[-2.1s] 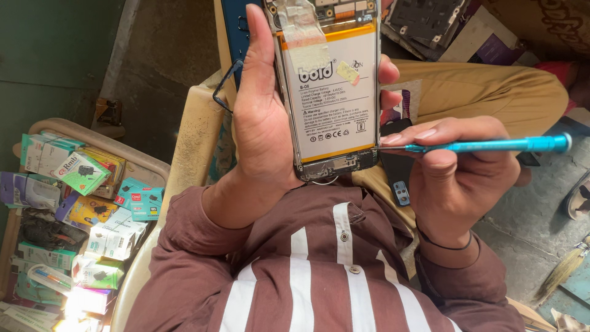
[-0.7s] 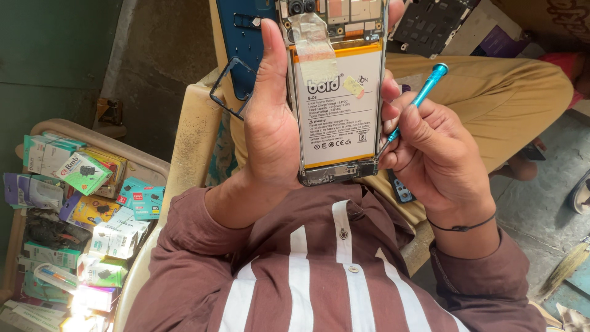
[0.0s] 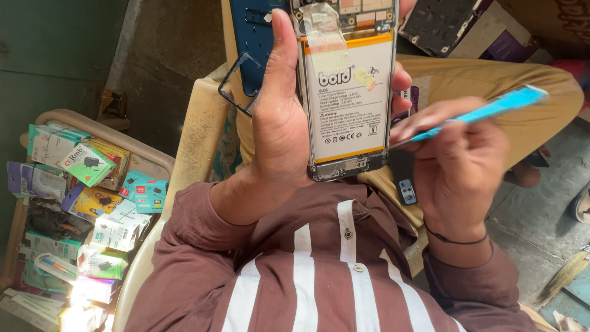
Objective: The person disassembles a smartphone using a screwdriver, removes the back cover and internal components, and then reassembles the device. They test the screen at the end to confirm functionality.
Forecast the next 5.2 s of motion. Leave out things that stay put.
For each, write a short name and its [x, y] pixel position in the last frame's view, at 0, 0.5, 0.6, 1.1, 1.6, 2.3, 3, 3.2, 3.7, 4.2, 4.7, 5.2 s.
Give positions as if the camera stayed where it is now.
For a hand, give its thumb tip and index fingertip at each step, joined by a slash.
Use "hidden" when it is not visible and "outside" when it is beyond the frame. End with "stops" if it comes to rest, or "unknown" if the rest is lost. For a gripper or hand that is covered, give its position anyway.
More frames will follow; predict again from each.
opened smartphone with white battery: [347, 81] [345, 81] [344, 81] [341, 78] [340, 76] [345, 75] [338, 69] [335, 70] [331, 64] [328, 45] [320, 33] [320, 26]
blue precision screwdriver: [475, 114] [458, 195] [453, 196] [423, 206] [396, 186] [398, 177] [387, 179] [369, 186] [365, 179] [347, 147] [329, 112] [336, 96]
black loudspeaker module: [348, 167] [346, 166] [345, 166] [341, 163] [346, 155] [350, 156] [339, 153] [331, 156] [326, 151] [319, 130] [307, 106] [317, 96]
left hand: [260, 21]/[379, 33] [265, 20]/[370, 20] [267, 22]/[369, 21] [266, 24]/[363, 20] [272, 24]/[360, 15] [282, 29]/[363, 17] [269, 18]/[361, 11] [266, 16]/[372, 16] [261, 9]/[364, 3] outside outside outside
right hand: [464, 123]/[434, 132] [396, 180]/[410, 160] [395, 190]/[405, 165] [379, 190]/[400, 161] [392, 177]/[429, 148] [388, 170]/[452, 146] [360, 183]/[428, 176] [333, 195]/[386, 196] [339, 183]/[389, 181] [338, 154]/[377, 140] [312, 109]/[332, 102] [328, 107]/[359, 83]

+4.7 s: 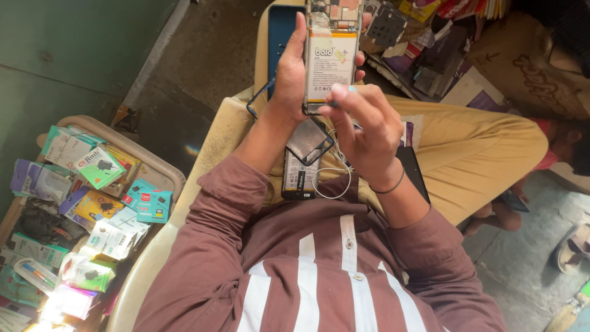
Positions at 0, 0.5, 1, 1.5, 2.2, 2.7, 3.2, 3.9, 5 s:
opened smartphone with white battery: [331, 53] [330, 51] [327, 47] [322, 48] [311, 44] [287, 42] [265, 40] [279, 47] [304, 65]
blue precision screwdriver: [336, 100] [341, 91] [372, 74] [330, 98] [309, 91] [309, 34] [317, 51] [303, 71] [370, 101]
black loudspeaker module: [316, 108] [324, 105] [327, 100] [315, 103] hidden hidden [274, 57] [286, 79] [308, 76]
left hand: [297, 11]/[360, 4] [298, 12]/[352, 3] [291, 14]/[346, 5] [286, 18]/[333, 2] [275, 19]/[314, 16] unknown
right hand: [322, 102]/[340, 85] [333, 104]/[359, 77] [348, 88]/[380, 49] [326, 106]/[341, 59] [317, 96]/[311, 57] [316, 61]/[321, 47] [311, 78]/[317, 37] [309, 87]/[309, 62] [348, 101]/[349, 94]

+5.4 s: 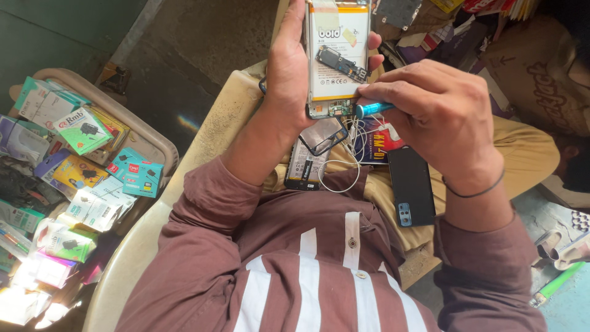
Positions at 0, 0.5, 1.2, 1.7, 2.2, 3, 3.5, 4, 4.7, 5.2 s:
opened smartphone with white battery: [338, 46] [338, 47] [342, 49] [347, 54] [347, 55] [349, 56] [346, 56] [341, 52] [347, 50] [344, 48]
blue precision screwdriver: [374, 108] [357, 130] [397, 102] [392, 140] [398, 139] [373, 144] [476, 153] [428, 183] [419, 172] [415, 155]
black loudspeaker module: [341, 64] [342, 66] [347, 71] [351, 76] [352, 78] [357, 84] [354, 85] [351, 77] [357, 75] [354, 72]
left hand: outside/[358, 5] outside/[357, 7] [295, 1]/[367, 10] [296, 3]/[370, 18] [294, 4]/[368, 18] [296, 5]/[371, 18] [293, 3]/[371, 8] [288, 0]/[359, 11] [296, 0]/outside outside
right hand: [384, 109]/[363, 90] [379, 117]/[362, 90] [381, 106]/[383, 94] [374, 130]/[380, 111] [373, 131]/[379, 112] [374, 137]/[357, 119] [461, 152]/[454, 136] [395, 165]/[418, 161] [403, 171]/[412, 160] [411, 158]/[411, 149]

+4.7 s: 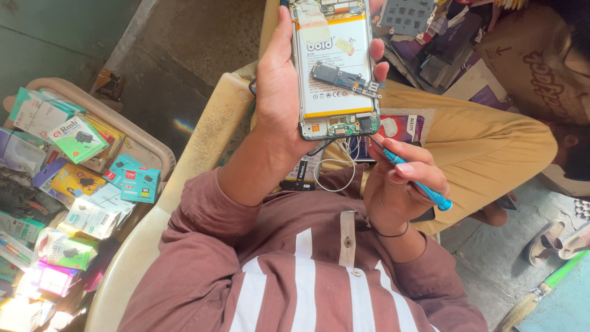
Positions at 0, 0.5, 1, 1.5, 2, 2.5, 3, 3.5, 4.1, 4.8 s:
opened smartphone with white battery: [335, 55] [332, 54] [327, 57] [326, 57] [325, 57] [334, 64] [339, 68] [342, 73] [335, 72] [335, 74]
blue precision screwdriver: [412, 175] [408, 157] [399, 185] [403, 178] [494, 187] [410, 165] [423, 172] [404, 193] [425, 185] [439, 171]
black loudspeaker module: [346, 80] [343, 77] [343, 78] [343, 79] [341, 80] [348, 90] [351, 96] [355, 102] [348, 99] [351, 100]
left hand: [279, 8]/[357, 4] [271, 7]/outside [262, 14]/[347, 13] [258, 16]/[343, 14] [254, 7]/[347, 14] [264, 12]/[360, 10] [270, 17]/[365, 17] [275, 24]/[371, 22] [264, 23]/[359, 15] [259, 30]/[357, 33]
right hand: [397, 175]/[405, 163] [405, 160]/[405, 151] [380, 164]/[389, 167] [386, 170]/[396, 162] [427, 168]/[424, 150] [375, 139]/[386, 115] [376, 142]/[391, 119] [378, 147]/[389, 134] [372, 141]/[388, 128] [366, 146]/[383, 137]

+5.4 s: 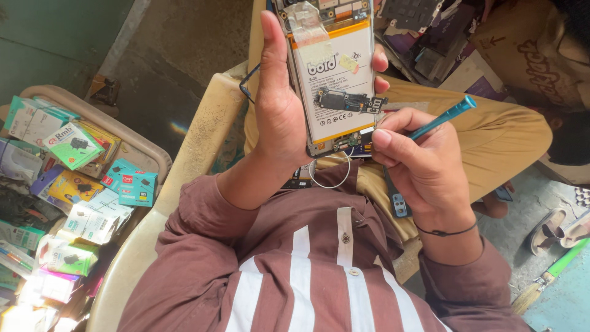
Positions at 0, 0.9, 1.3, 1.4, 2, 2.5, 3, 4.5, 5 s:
opened smartphone with white battery: [335, 72] [338, 75] [338, 74] [337, 74] [336, 79] [341, 83] [343, 91] [353, 86] [354, 87]
blue precision screwdriver: [436, 122] [447, 141] [454, 154] [457, 153] [437, 201] [421, 209] [420, 207] [435, 212] [433, 217]
black loudspeaker module: [350, 102] [347, 123] hidden hidden hidden hidden hidden hidden hidden
left hand: [252, 27]/[354, 39] [256, 18]/[374, 21] [271, 22]/[365, 24] [276, 24]/[358, 15] [277, 30]/[356, 18] [286, 39]/[362, 33] [291, 47]/[366, 37] [291, 34]/[386, 30] [290, 34]/[390, 26]
right hand: [382, 138]/[384, 137] [386, 155]/[391, 151] [386, 150]/[398, 148] [393, 148]/[402, 147] [377, 157]/[391, 132] [384, 157]/[392, 136] [380, 162]/[395, 139] [385, 171]/[411, 151] [384, 171]/[409, 154]

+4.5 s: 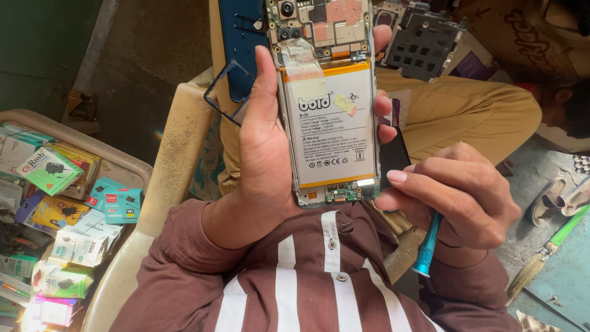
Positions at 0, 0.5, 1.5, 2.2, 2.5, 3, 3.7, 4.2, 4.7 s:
blue precision screwdriver: [430, 240] [428, 244] [434, 227] [425, 252] [421, 253] [407, 262] [395, 261] [386, 260] [390, 260]
left hand: [251, 51]/[360, 36] [249, 52]/[364, 33] [252, 59]/[359, 51] [265, 54]/[356, 53] [266, 57]/[356, 54] [260, 60]/[347, 50] [256, 62]/[349, 56] [262, 63]/[351, 54] [255, 65]/[347, 54]
right hand: [373, 192]/[399, 172] [372, 191]/[398, 173] [365, 167]/[380, 148] [364, 191]/[381, 174] [367, 192]/[380, 173] [373, 196]/[376, 180] [374, 198]/[378, 186] [382, 199]/[374, 187] [373, 195]/[379, 185]

